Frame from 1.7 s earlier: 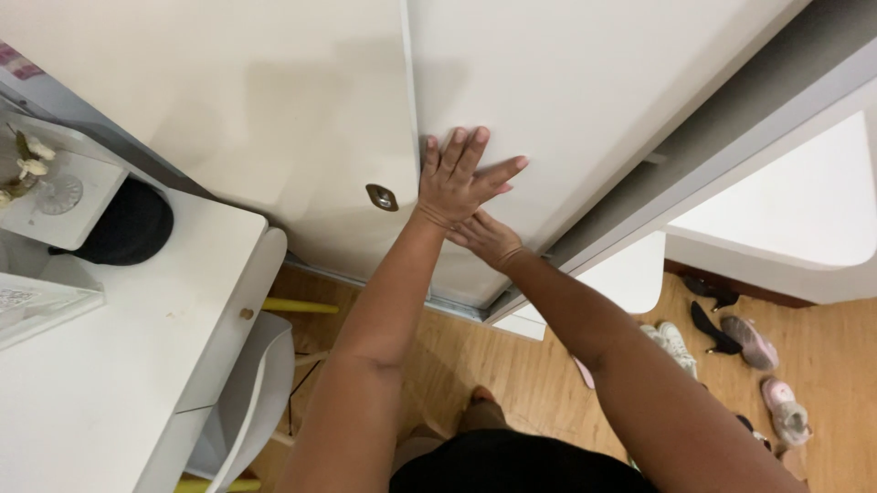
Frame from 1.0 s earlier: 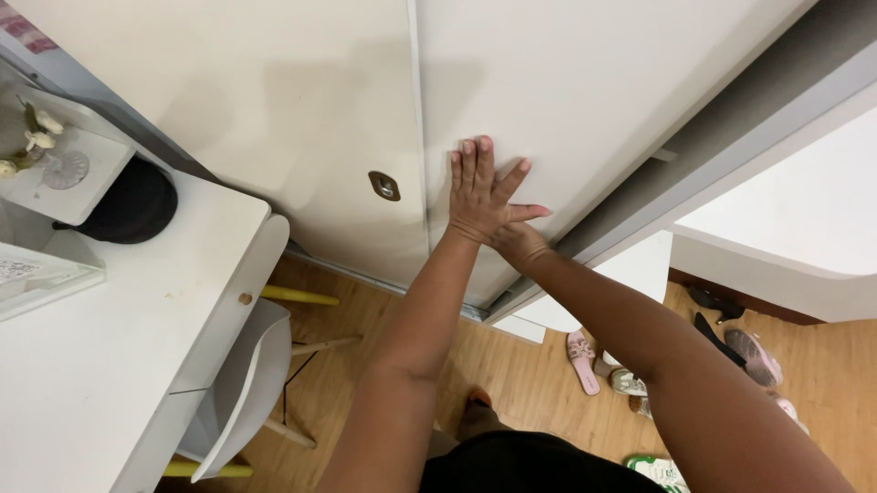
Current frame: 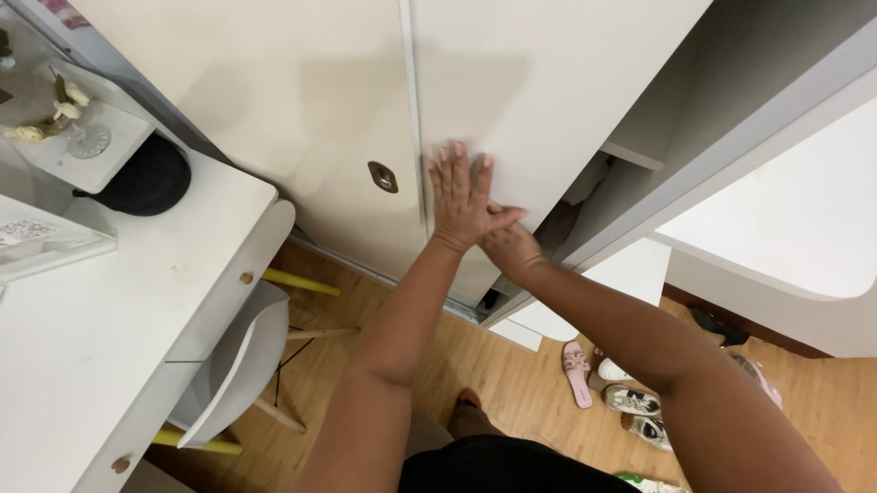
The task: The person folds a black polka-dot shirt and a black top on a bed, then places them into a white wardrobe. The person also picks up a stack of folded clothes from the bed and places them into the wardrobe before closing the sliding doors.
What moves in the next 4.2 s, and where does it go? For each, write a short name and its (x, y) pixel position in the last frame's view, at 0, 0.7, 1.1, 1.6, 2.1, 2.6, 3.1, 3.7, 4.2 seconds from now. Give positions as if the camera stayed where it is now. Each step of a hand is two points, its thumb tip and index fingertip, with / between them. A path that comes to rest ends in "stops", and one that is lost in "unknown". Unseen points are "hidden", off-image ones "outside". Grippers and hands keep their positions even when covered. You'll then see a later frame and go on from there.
white sliding wardrobe door: (532, 110) (529, 107) (530, 113) (495, 110) (513, 88) (464, 151) (474, 168) (503, 162) (506, 168)
left hand: (528, 206)/(491, 157) (529, 206)/(511, 159) (508, 196)/(475, 162) (481, 211)/(355, 137) (505, 213)/(377, 142) (495, 219)/(365, 169) (505, 252)/(390, 206) (514, 252)/(437, 204) (517, 256)/(442, 214)
right hand: (487, 242)/(475, 213) (497, 238)/(474, 211) (486, 240)/(480, 220) (469, 221)/(503, 192) (468, 229)/(500, 183) (452, 240)/(467, 200) (447, 261)/(479, 226) (451, 257)/(453, 233) (451, 257)/(446, 234)

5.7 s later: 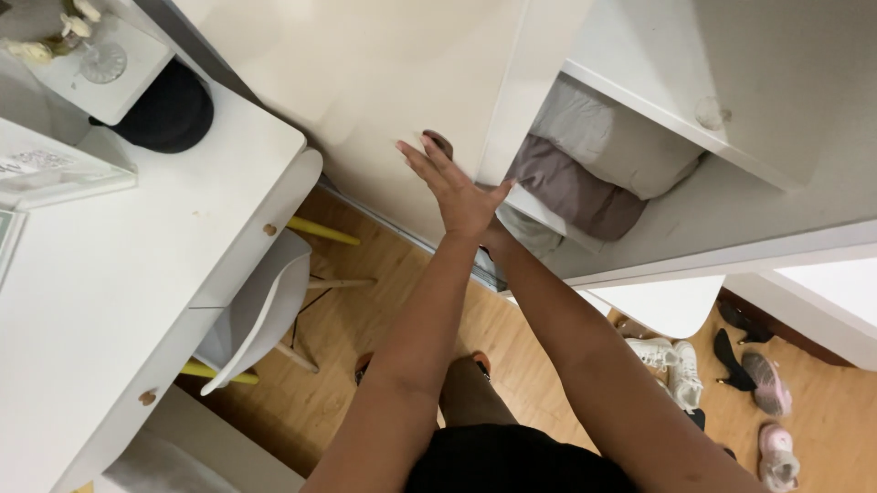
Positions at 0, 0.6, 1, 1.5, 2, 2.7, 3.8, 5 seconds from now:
white sliding wardrobe door: (528, 82) (552, 62) (538, 64) (545, 25) outside outside outside outside
left hand: (517, 181)/(419, 140) (505, 175)/(430, 139) (502, 183)/(431, 148) (507, 197)/(432, 158) (500, 193)/(423, 158) (485, 170)/(408, 150) (487, 167)/(410, 126) (449, 133)/(417, 131)
right hand: (497, 229)/(493, 213) (542, 236)/(539, 221) (470, 230)/(468, 219) (512, 199)/(523, 178) (463, 144)/(467, 117) (446, 130)/(511, 55) (453, 105)/(519, 39) (459, 132)/(509, 96)

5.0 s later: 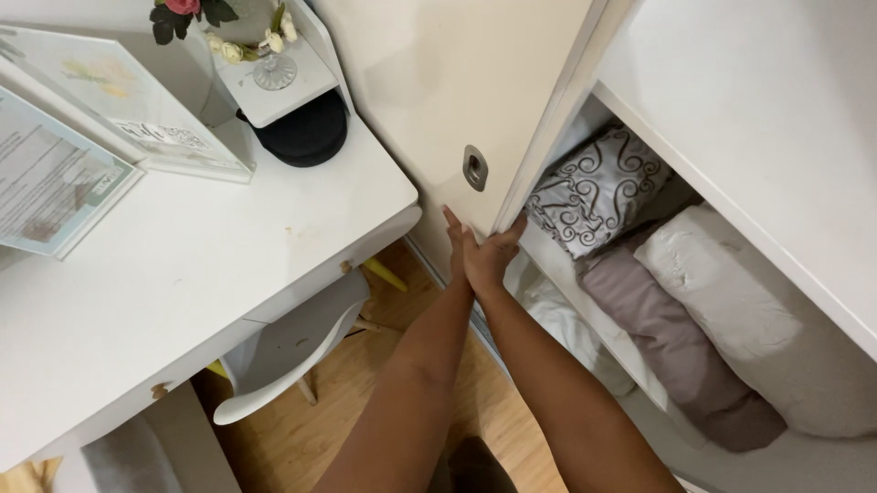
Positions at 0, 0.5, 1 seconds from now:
left hand: (469, 221)/(443, 209) (475, 231)/(443, 214) (435, 208)/(445, 212)

